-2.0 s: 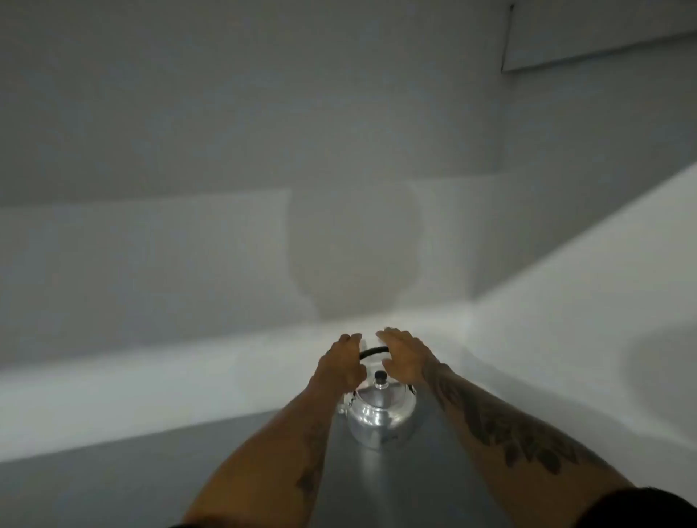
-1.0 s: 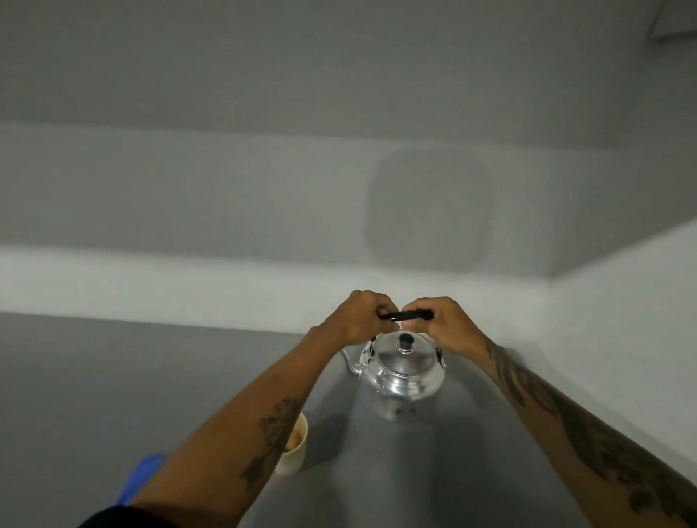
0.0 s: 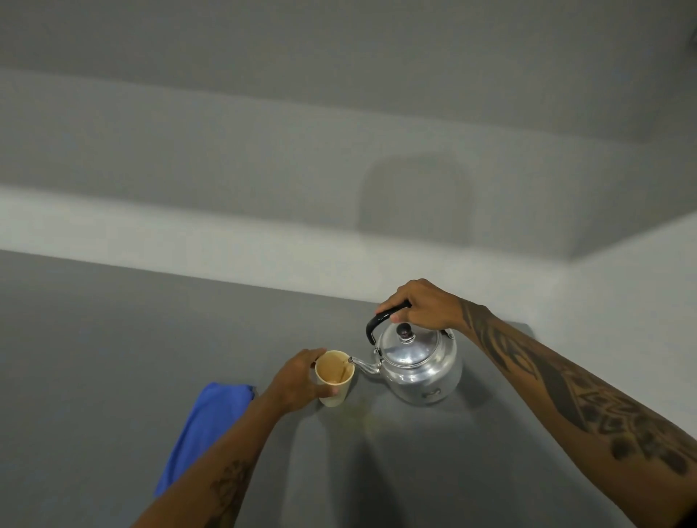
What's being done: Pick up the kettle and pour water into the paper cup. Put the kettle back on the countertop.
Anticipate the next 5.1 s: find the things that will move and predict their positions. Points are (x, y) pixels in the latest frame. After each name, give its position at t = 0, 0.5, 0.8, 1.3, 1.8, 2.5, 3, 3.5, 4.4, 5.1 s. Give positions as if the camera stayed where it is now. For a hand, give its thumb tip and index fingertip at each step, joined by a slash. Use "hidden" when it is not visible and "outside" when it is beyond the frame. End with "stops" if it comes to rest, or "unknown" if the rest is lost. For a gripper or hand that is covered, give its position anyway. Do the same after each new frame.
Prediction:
silver kettle with black handle: (417, 363) (424, 359) (428, 359) (429, 356) (433, 356) (434, 355) (433, 356) (418, 365) (465, 338) (471, 331)
left hand: (338, 394)/(329, 355) (337, 393)/(330, 355) (337, 393)/(330, 355) (335, 395)/(328, 356) (336, 394)/(330, 356) (334, 396)/(329, 357) (335, 396)/(329, 357) (359, 357)/(344, 305) (464, 297)/(467, 290) (479, 294)/(476, 288)
right hand: (397, 317)/(377, 311) (394, 313)/(377, 308) (396, 315)/(380, 311) (396, 314)/(380, 309) (396, 313)/(380, 309) (393, 311)/(379, 307) (397, 312)/(381, 308) (418, 316)/(416, 314) (487, 298)/(481, 291) (495, 293)/(488, 293)

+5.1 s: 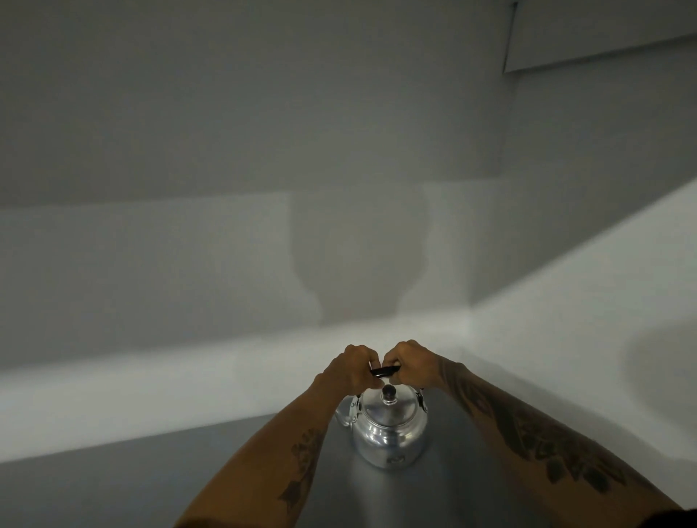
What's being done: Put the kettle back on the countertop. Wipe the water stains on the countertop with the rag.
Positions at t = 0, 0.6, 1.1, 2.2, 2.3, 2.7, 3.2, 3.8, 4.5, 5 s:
silver kettle with black handle: (389, 426) (384, 418) (383, 412) stops
left hand: (381, 386)/(377, 376) (378, 375)/(373, 368) (319, 385)/(309, 344) outside outside outside outside outside outside outside
right hand: (399, 378)/(392, 379) (389, 374)/(387, 368) (349, 350)/(348, 327) outside outside outside outside outside outside outside

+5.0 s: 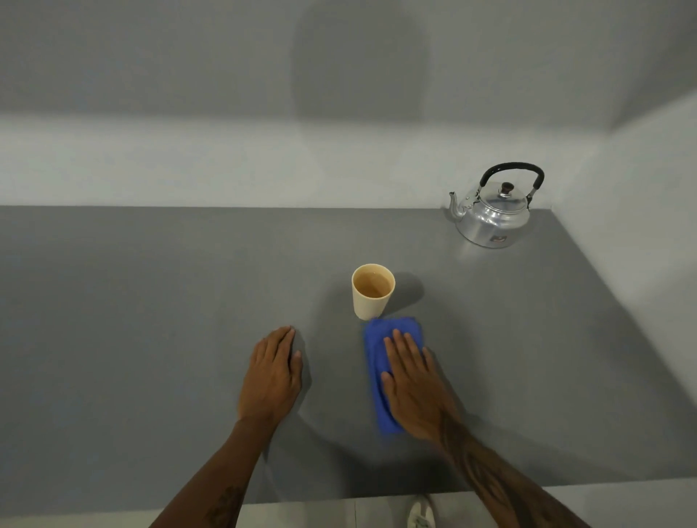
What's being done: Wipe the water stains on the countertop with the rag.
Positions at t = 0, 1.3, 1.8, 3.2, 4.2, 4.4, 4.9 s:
folded blue rag: (393, 373) (385, 390) (342, 369) (454, 320) (458, 311) (445, 310) (295, 369)
left hand: (296, 352)/(289, 333) (297, 353)/(290, 333) (296, 354)/(289, 337) (453, 332)/(441, 324) (455, 334)/(432, 327) (440, 348)/(428, 333) (308, 409)/(286, 402)
right hand: (387, 368)/(393, 344) (373, 397)/(376, 361) (335, 378)/(336, 344) (448, 288)/(441, 274) (457, 292)/(456, 274) (448, 281)/(443, 264) (293, 326)/(282, 306)

